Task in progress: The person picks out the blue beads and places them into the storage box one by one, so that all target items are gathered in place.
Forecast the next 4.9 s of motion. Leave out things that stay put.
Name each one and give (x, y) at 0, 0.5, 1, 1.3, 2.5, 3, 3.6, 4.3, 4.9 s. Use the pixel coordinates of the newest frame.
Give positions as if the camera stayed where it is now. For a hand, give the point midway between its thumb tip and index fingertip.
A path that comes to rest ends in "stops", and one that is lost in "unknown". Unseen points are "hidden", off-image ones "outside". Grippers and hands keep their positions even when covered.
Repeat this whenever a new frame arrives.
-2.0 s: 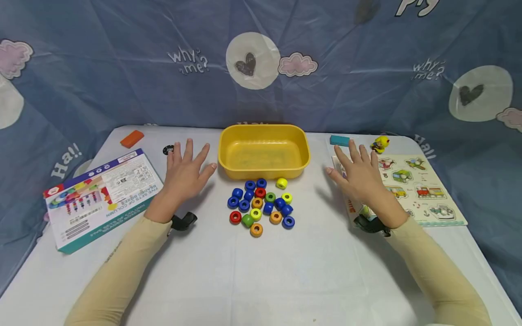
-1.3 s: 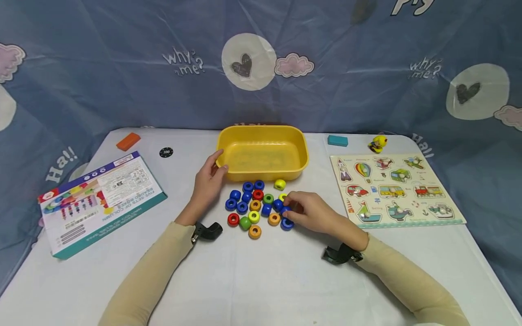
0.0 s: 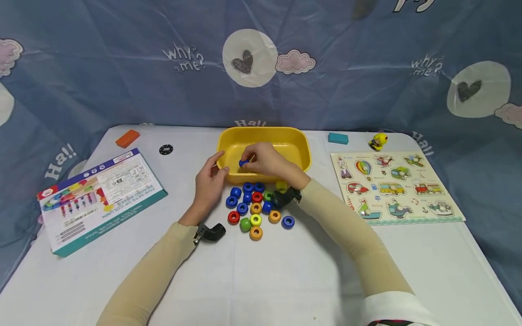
blue bead: (243, 163) (232, 168) stops
blue bead: (288, 222) (288, 222) (288, 222) (288, 222) (241, 156) (238, 160) stops
right hand: (237, 165) (235, 160) (284, 215) (282, 226) (234, 158) (233, 159) (246, 182) (271, 206) (269, 207)

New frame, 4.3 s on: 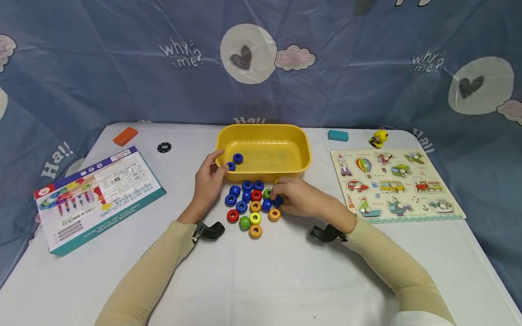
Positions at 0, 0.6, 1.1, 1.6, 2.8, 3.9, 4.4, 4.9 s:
blue bead: (278, 201) (277, 201) (273, 183) (254, 156) hidden (245, 164) stops
blue bead: (246, 196) (246, 196) (246, 196) (246, 196) (246, 196) (245, 195) (251, 182) (256, 169)
right hand: (270, 205) (269, 205) (264, 186) (246, 158) (236, 176) (236, 197) (239, 184) (240, 195)

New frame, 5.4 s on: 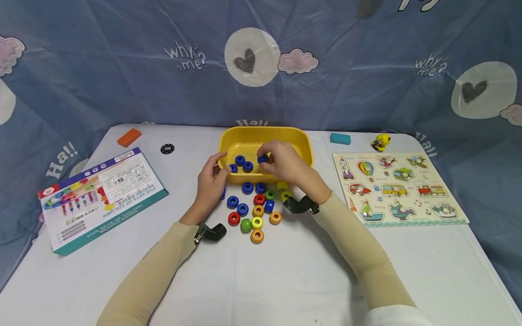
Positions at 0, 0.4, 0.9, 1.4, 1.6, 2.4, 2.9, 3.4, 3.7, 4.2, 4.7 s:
blue bead: (223, 194) (223, 194) hidden hidden hidden (231, 197) (247, 175) (268, 168) stops
blue bead: (232, 202) (232, 202) (232, 202) (232, 202) (232, 202) (232, 202) (232, 202) (232, 202) (232, 202) (232, 202) (245, 204)
right hand: (253, 163) (254, 163) (249, 155) (222, 197) (218, 201) (223, 202) (240, 180) (264, 169) (265, 164) (240, 191) (237, 205)

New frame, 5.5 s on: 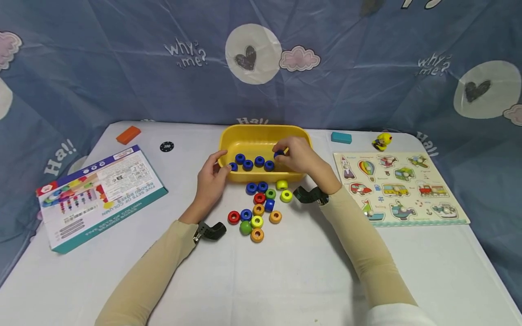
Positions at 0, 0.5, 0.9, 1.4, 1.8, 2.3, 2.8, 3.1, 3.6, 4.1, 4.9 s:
blue bead: (269, 206) (269, 206) (269, 206) (269, 206) (269, 206) (270, 194) (289, 156) (287, 163) stops
right hand: (269, 155) (271, 163) (271, 163) (270, 155) (256, 197) (261, 199) (280, 159) (281, 164) (281, 165) (263, 164) (237, 218)

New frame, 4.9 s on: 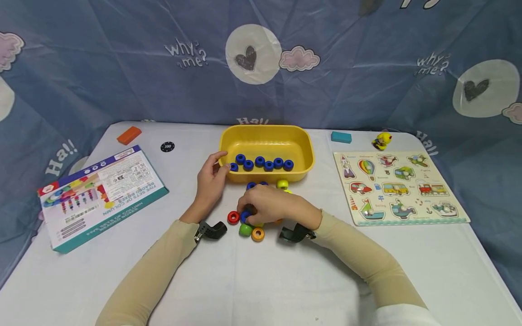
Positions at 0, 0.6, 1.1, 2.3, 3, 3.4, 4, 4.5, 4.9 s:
blue bead: (245, 216) (275, 149) (279, 154) stops
blue bead: (263, 184) (263, 184) (263, 184) hidden (255, 179) (288, 151) (285, 157) stops
blue bead: (251, 186) (251, 186) (251, 186) (251, 186) (251, 186) (251, 186) (251, 186) (251, 186) (238, 190)
right hand: (237, 218) (266, 150) (272, 151) (249, 195) (246, 182) (280, 150) (280, 151) (237, 177) (235, 196)

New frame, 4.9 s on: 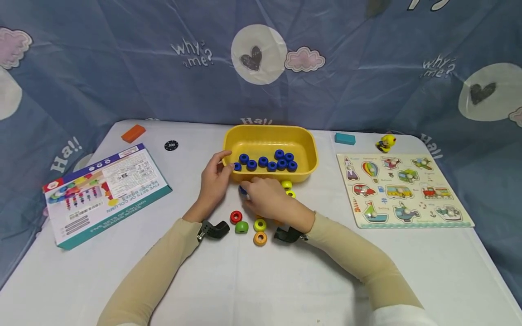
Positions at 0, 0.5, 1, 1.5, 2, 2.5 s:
blue bead: (243, 190) (244, 194) (271, 139) (271, 148) (271, 154) (270, 155)
right hand: (238, 196) (235, 196) (260, 142) (262, 150) (262, 152) (263, 145)

